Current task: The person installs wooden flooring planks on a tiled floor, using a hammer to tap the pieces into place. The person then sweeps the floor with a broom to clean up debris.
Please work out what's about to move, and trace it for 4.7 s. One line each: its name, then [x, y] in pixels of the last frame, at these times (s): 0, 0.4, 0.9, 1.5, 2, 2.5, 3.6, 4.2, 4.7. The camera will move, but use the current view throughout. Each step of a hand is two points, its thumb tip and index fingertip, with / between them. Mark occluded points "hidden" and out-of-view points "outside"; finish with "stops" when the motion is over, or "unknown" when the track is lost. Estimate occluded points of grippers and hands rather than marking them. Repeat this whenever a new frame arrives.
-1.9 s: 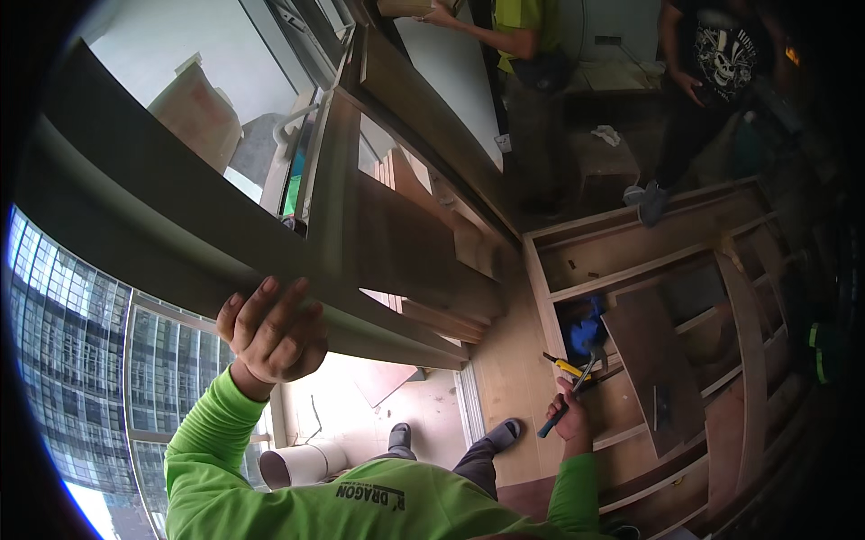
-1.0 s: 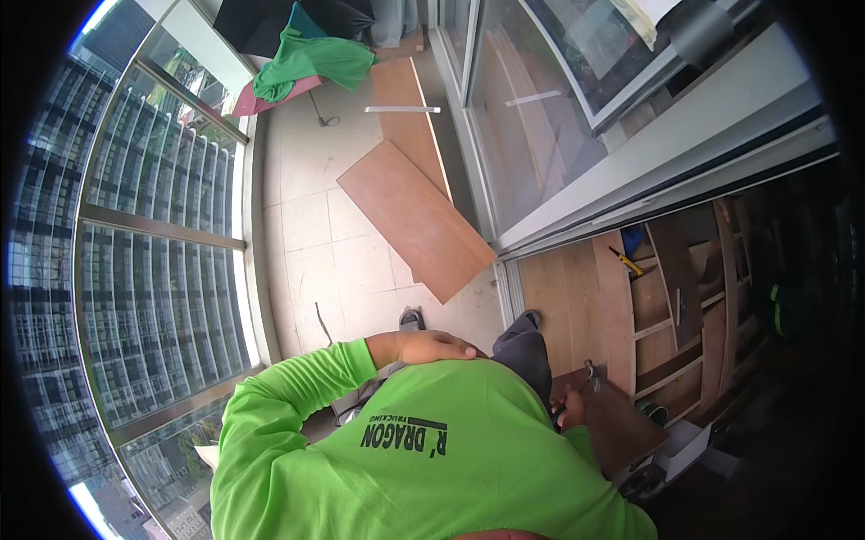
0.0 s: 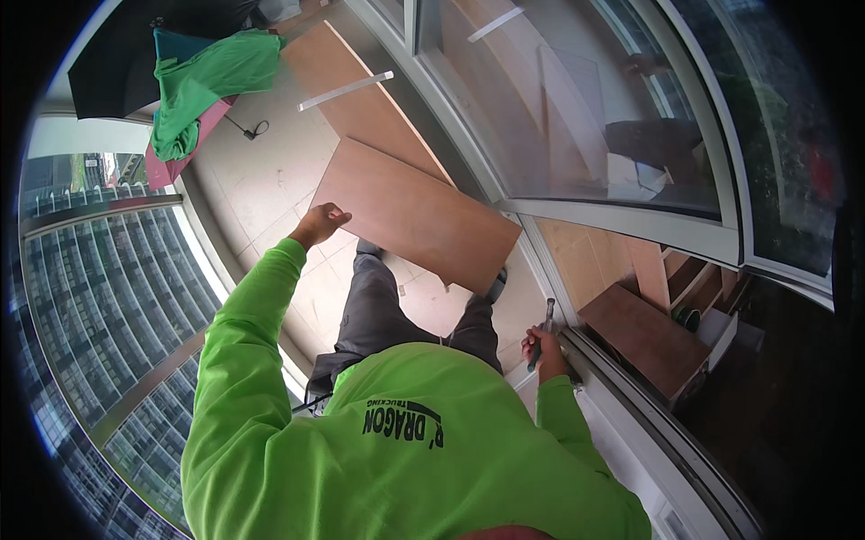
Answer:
claw hammer with teal grip: [543, 332] [522, 284] [519, 290] [523, 318] [505, 311] [504, 314] [511, 340] stops
short brown wooden board: [416, 213] [413, 215] [413, 224] [431, 206] [439, 207] [431, 215] [449, 211] stops
left hand: [350, 215]/[338, 217] [335, 160]/[316, 149] [334, 136]/[319, 148] [335, 95]/[349, 102] [384, 115]/[371, 88] [419, 202]/[421, 185] [429, 197]/[426, 174] stops
right hand: [533, 325]/[530, 332] [516, 271]/[516, 275] [526, 279]/[519, 280] [537, 310]/[529, 297] [527, 302]/[524, 300] [515, 307]/[508, 302] [499, 345]/[494, 342] stops

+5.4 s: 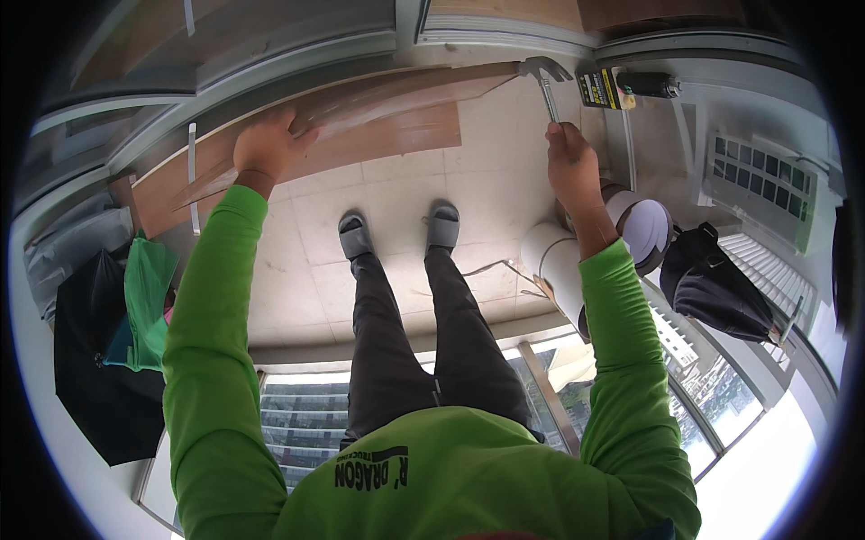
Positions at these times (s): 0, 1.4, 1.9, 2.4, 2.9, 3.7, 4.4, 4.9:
claw hammer with teal grip: [554, 115] [554, 111] [570, 105] [575, 114] [563, 110] [503, 117] [456, 115] [381, 123]
short brown wooden board: [354, 105] [353, 115] [350, 115] [350, 114] [344, 116] [334, 127] [314, 136] [301, 151]
left hand: [318, 131]/[293, 113] [310, 138]/[281, 132] [312, 138]/[283, 131] [314, 138]/[285, 129] [316, 138]/[288, 129] [319, 127]/[300, 118] [275, 144]/[256, 135] [276, 141]/[257, 132]
right hand: [554, 125]/[553, 139] [559, 118]/[556, 135] [567, 112]/[559, 133] [577, 119]/[567, 138] [563, 124]/[554, 144] [503, 137]/[503, 152] [458, 135]/[466, 154] [389, 139]/[409, 154]

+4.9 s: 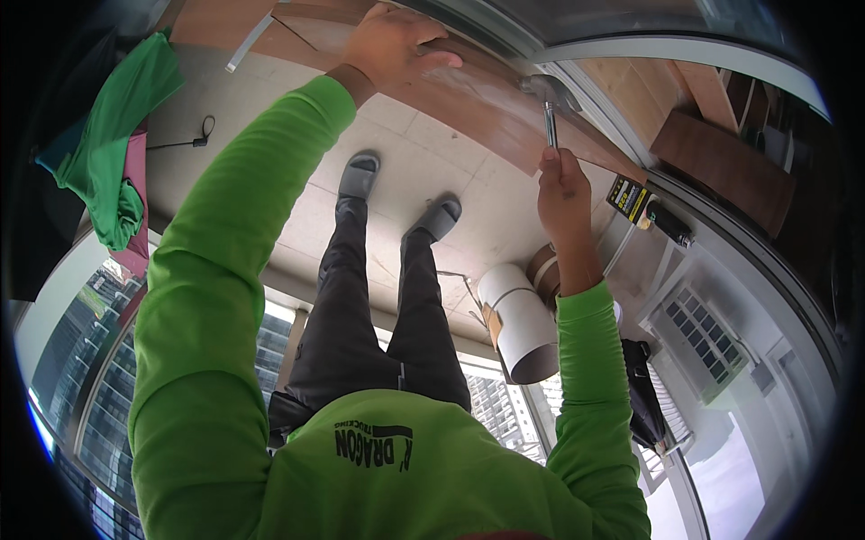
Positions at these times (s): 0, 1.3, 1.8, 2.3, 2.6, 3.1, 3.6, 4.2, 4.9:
claw hammer with teal grip: [551, 135] [483, 77] [427, 55] [407, 45] [373, 26] outside [332, 20] [343, 52] [344, 37]
short brown wooden board: [466, 89] [410, 78] [390, 70] [391, 65] [381, 63] [378, 58] [372, 54] [364, 67] [369, 63]
left hand: [457, 60]/[439, 33] outside/[319, 6] outside/[328, 1] [320, 30]/[318, 7] [331, 26]/[322, 2] [336, 18]/[323, 3] [320, 43]/[323, 24] [317, 57]/[321, 40] [320, 57]/[321, 43]
right hand: [552, 154]/[547, 173] [482, 101]/[489, 123] [424, 74]/[441, 94] [407, 63]/[418, 88] [370, 45]/[389, 66] [342, 22]/[363, 43] [330, 39]/[351, 64] [340, 72]/[364, 86] [340, 66]/[362, 79]

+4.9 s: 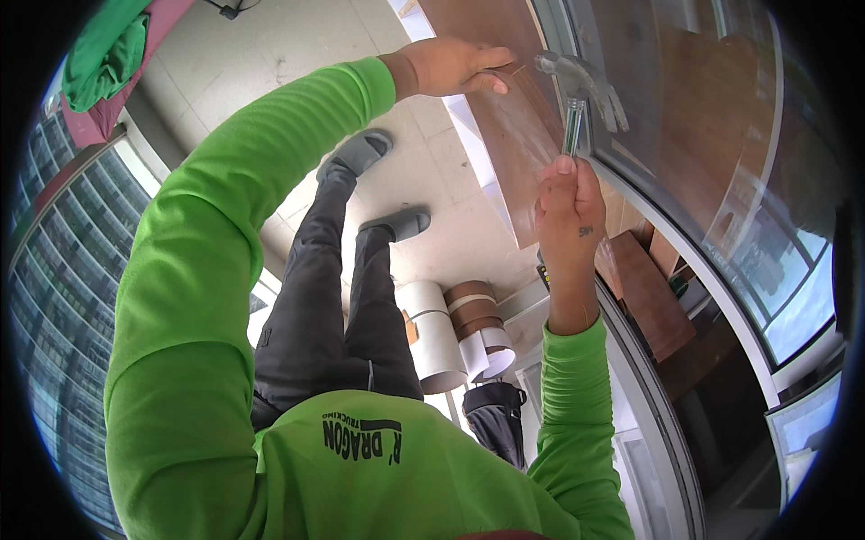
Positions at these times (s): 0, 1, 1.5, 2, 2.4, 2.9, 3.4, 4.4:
claw hammer with teal grip: [573, 138] [601, 175] [699, 397] [624, 406] [602, 409] [703, 452] [686, 444] [673, 442]
short brown wooden board: [535, 138] [552, 167] [684, 339] [690, 412] [698, 367] [692, 382] [680, 399] [669, 399]
left hand: [505, 91]/[503, 66] [517, 115]/[497, 85] [721, 340]/[745, 288] [711, 409]/[751, 394] [731, 368]/[775, 338] [744, 384]/[745, 342] [724, 399]/[721, 364] [719, 400]/[717, 363]
right hand: [554, 160]/[548, 176] [588, 190]/[597, 178] [690, 375]/[701, 362] [620, 397]/[615, 391] [593, 414]/[586, 406] [685, 463]/[692, 450] [667, 454]/[675, 441] [658, 453]/[666, 441]

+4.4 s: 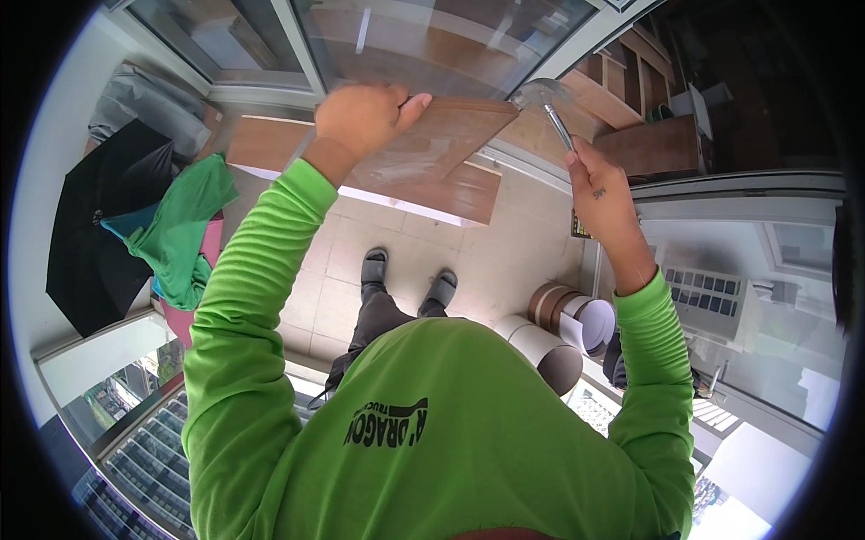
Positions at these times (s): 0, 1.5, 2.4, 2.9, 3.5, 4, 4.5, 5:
claw hammer with teal grip: [564, 136] [540, 120] [524, 122] [504, 118] [454, 96] [424, 88] [383, 86] [370, 90]
short brown wooden board: [426, 142] [409, 136] [409, 137] [410, 136] [403, 133] [400, 133] stops
left hand: [423, 99]/[389, 110] [353, 100]/[352, 90] [367, 112]/[353, 98] [382, 114]/[352, 99] [382, 112]/[355, 101] stops
right hand: [571, 157]/[571, 145] [548, 144]/[544, 131] [536, 144]/[535, 137] [518, 136]/[515, 124] [467, 117]/[465, 102] [437, 110]/[433, 91] [399, 105]/[401, 90] [387, 103]/[390, 93]

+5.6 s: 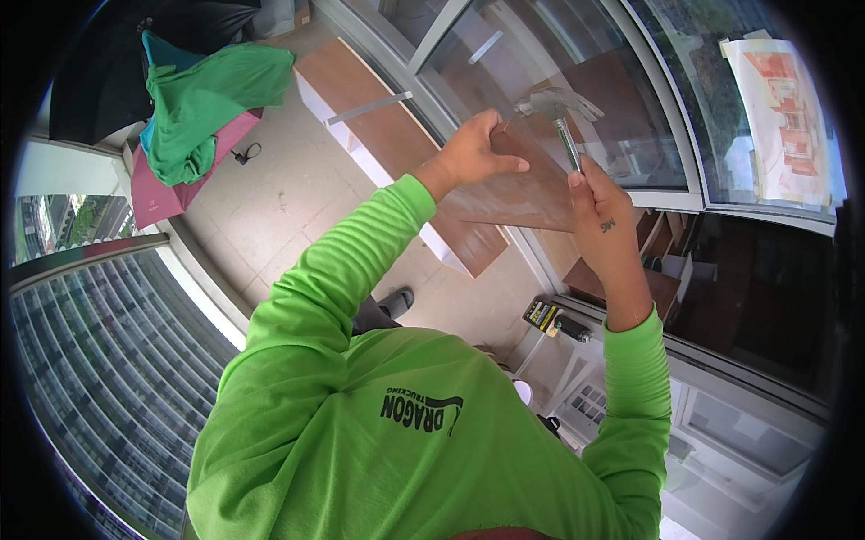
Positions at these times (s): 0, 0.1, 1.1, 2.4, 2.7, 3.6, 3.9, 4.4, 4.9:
claw hammer with teal grip: [572, 153] [561, 164] [560, 136] [656, 266] [588, 310] [469, 323] [482, 297] [479, 259] [480, 251]
short brown wooden board: [516, 192] [518, 194] [511, 186] [548, 209] [532, 232] [465, 182] [449, 184] [453, 189] [471, 194]
left hand: [527, 169]/[502, 135] [529, 173]/[505, 138] [483, 113]/[489, 108] [522, 196]/[529, 168] [513, 223]/[556, 214] [463, 186]/[491, 199] [448, 180]/[476, 198] [454, 198]/[478, 205] [486, 224]/[489, 224]
right hand: [571, 180]/[570, 171] [566, 188]/[568, 170] [537, 155]/[543, 153] [619, 267]/[631, 261] [571, 302]/[579, 298] [468, 321]/[460, 324] [480, 294]/[469, 300] [474, 261]/[469, 268] [476, 257]/[472, 264]

